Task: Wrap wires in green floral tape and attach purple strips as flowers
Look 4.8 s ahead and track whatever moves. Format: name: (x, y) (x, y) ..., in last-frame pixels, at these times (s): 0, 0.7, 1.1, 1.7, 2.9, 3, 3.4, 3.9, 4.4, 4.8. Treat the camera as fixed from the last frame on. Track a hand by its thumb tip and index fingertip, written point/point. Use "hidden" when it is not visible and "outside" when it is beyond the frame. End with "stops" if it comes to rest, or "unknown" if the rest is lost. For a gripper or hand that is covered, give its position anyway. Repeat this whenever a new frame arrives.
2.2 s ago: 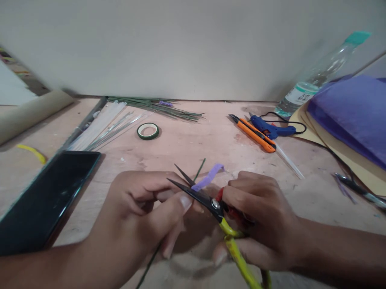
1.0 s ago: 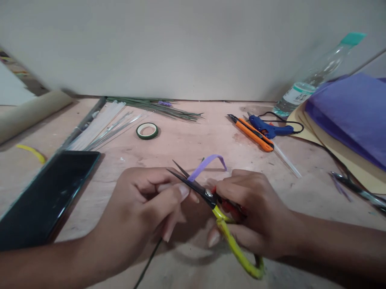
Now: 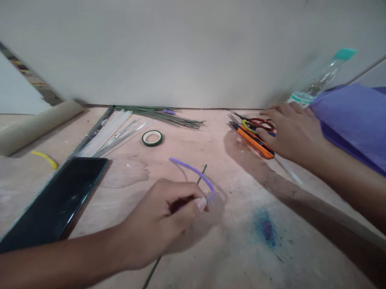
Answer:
purple paper strip: (200, 175) (229, 228) (206, 247) (190, 211) (183, 220) (184, 219) (192, 202) (179, 215) (179, 217) (200, 214)
left hand: (208, 200)/(202, 224) (208, 194)/(215, 209) (215, 212)/(206, 256) (210, 221)/(186, 247) (211, 220)/(208, 248) (212, 220)/(209, 247) (205, 209)/(205, 233) (204, 212)/(197, 237) (206, 215)/(201, 246) (207, 211)/(209, 239)
right hand: (253, 130)/(252, 124) (242, 254)/(214, 243) (252, 271)/(217, 241) (216, 216)/(223, 226) (218, 226)/(222, 229) (221, 227)/(226, 229) (223, 197)/(228, 204) (213, 219)/(202, 211) (211, 221)/(209, 218) (214, 218)/(216, 212)

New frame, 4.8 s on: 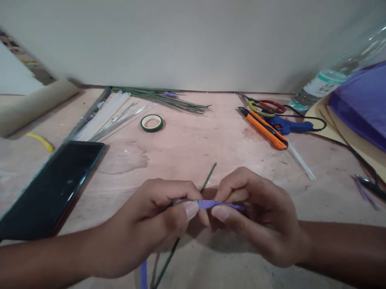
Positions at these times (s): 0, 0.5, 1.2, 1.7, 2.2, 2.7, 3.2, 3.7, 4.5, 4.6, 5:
purple paper strip: (199, 204) (200, 199) (198, 226) outside hidden (243, 253) (236, 233) (233, 230) stops
green floral wire: (176, 244) (176, 244) (152, 205) (240, 277) outside (167, 229) (165, 216) stops
blue hot glue gun: (282, 125) (282, 125) (282, 125) (282, 125) (282, 125) (282, 125) (282, 125) (282, 125) (282, 125) (288, 127) (372, 99)
left hand: (206, 206)/(208, 234) (199, 198)/(205, 229) (205, 166)/(192, 158) (243, 163)/(225, 179) (216, 154)/(198, 165) (196, 143)/(187, 151) (171, 126)/(165, 138) (177, 132)/(176, 139) (189, 145)/(191, 143) (189, 147)/(192, 146) (186, 145)/(190, 149)
right hand: (214, 213)/(217, 206) (221, 195)/(225, 197) (277, 226)/(268, 223) unknown

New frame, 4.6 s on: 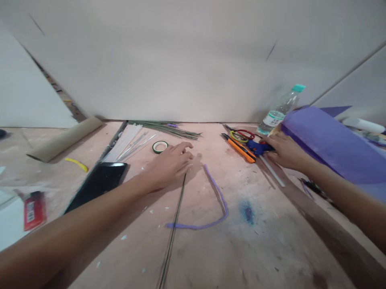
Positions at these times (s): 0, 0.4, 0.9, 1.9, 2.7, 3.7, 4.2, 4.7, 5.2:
blue hot glue gun: (256, 148) (287, 134) (234, 130) (223, 182) (217, 193) stops
left hand: (190, 164)/(192, 163) (188, 163)/(191, 165) (190, 165)/(188, 171) (198, 174)/(194, 185) (197, 176)/(195, 180) (188, 172)/(194, 173) (190, 173)/(192, 175) (187, 166)/(187, 169) (189, 172)/(193, 177)
right hand: (266, 150)/(261, 145) (282, 147)/(278, 147) (235, 153)/(232, 144) (222, 187)/(216, 171) (224, 190)/(214, 176) (218, 191)/(212, 177) (219, 190)/(211, 179) (215, 194)/(210, 180) (218, 189)/(211, 179)

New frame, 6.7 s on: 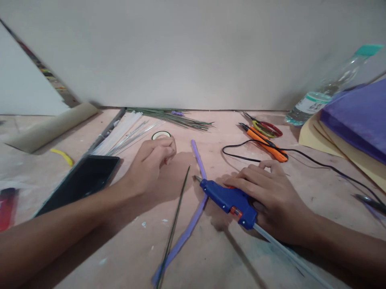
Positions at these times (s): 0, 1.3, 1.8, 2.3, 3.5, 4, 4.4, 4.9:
purple paper strip: (200, 211) (200, 211) (200, 211) (200, 211) (200, 211) (200, 211) (210, 201) (205, 189)
blue hot glue gun: (230, 201) (229, 202) (228, 201) (228, 199) (229, 198) (233, 205) (236, 199) (243, 181)
left hand: (171, 150)/(164, 163) (187, 160)/(188, 161) (194, 162)/(194, 166) (191, 155)/(189, 160) (195, 140)/(181, 91) (187, 162)/(187, 174) (198, 221)/(206, 237) (202, 197)/(193, 203)
right hand: (236, 194)/(222, 183) (236, 195)/(221, 186) (234, 196)/(221, 184) (235, 196)/(221, 185) (233, 195)/(221, 184) (235, 199)/(227, 186) (234, 201)/(232, 182) (242, 183)/(239, 172)

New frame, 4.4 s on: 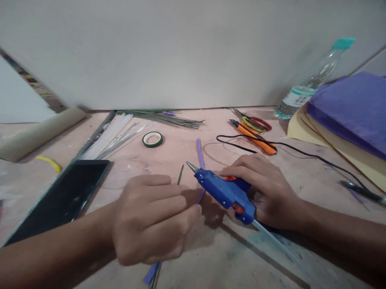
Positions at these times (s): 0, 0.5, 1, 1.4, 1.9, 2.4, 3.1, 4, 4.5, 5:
purple paper strip: (201, 197) (197, 187) (170, 154) (180, 178) (207, 210) (206, 207) (209, 203) (116, 184) stops
blue hot glue gun: (227, 194) (233, 176) (229, 162) (222, 168) (217, 161) (217, 161) (217, 161) (232, 185) (226, 182) (228, 183)
left hand: (188, 219)/(196, 233) (193, 195)/(185, 202) (171, 155)/(166, 160) (186, 176)/(171, 186) (204, 232)/(199, 248) (216, 221)/(205, 232) (207, 231)/(182, 243) (200, 194)/(191, 198) (197, 213)/(203, 208) (200, 212)/(203, 208)
right hand: (225, 196)/(221, 178) (232, 178)/(228, 168) (240, 170)/(227, 158) (239, 171)/(221, 158) (207, 186)/(206, 195) (207, 190)/(210, 202) (221, 159)/(227, 175) (255, 194)/(232, 180) (228, 180)/(229, 185) (236, 169)/(235, 176)

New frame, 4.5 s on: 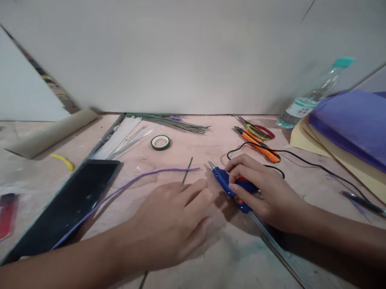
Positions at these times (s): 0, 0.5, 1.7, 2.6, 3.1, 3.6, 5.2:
purple paper strip: (127, 185) (127, 185) (125, 203) (129, 196) (127, 198) (146, 187) (146, 187)
left hand: (206, 215)/(211, 211) (207, 214)/(210, 211) (182, 174)/(181, 140) (183, 179)/(191, 164) (185, 184)/(191, 161) (164, 151)/(167, 146) (178, 149)/(168, 153)
right hand: (234, 185)/(235, 190) (243, 175)/(242, 181) (234, 180)/(239, 183) (272, 167)/(280, 143) (249, 171)/(238, 164) (248, 183)/(231, 173) (247, 180)/(234, 176)

